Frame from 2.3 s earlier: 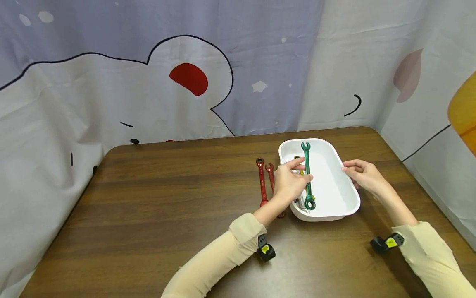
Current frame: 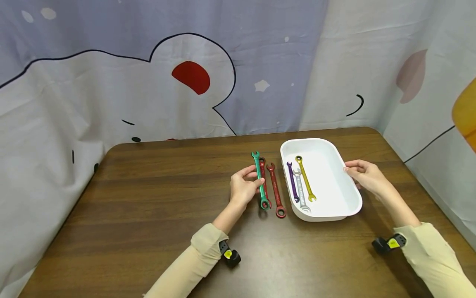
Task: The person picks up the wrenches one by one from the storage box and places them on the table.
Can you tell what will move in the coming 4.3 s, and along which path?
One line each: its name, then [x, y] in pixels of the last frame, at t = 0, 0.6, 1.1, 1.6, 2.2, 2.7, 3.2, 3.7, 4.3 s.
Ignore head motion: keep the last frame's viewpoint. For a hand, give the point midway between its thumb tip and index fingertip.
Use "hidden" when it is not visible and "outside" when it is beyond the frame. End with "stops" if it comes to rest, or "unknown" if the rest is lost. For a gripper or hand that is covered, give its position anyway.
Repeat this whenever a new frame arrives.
green ratchet wrench: [260, 180] [256, 188] stops
left hand: [257, 172] [255, 179] [254, 181] [254, 182] [254, 183] [254, 184] [253, 186] [252, 184] [254, 180]

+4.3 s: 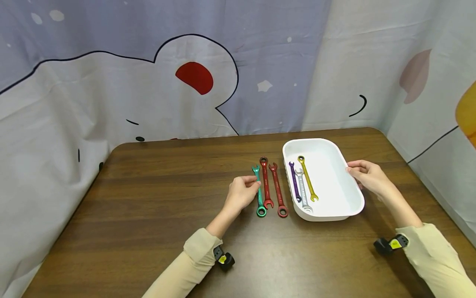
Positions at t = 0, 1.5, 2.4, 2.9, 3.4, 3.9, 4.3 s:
left hand: [256, 179] [269, 176] [282, 173] [287, 171] [293, 171] [299, 170] [304, 170]

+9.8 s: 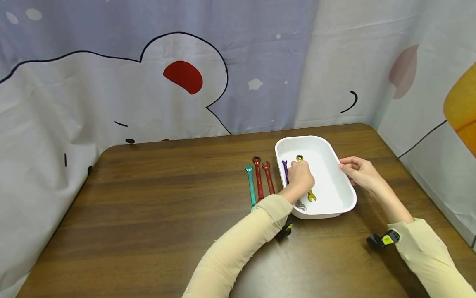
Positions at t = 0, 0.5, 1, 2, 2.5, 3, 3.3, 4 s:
gold ratchet wrench: [306, 178] [308, 179] [309, 180] [312, 180] [313, 179] [315, 177] stops
left hand: [303, 175] [303, 176] [306, 179] [306, 179] [307, 179] [310, 175] [314, 172] [314, 172]

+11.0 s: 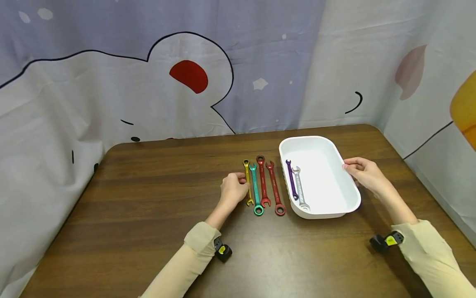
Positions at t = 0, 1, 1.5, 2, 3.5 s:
left hand: [244, 179] [248, 175] [252, 170] [263, 170] [289, 170]

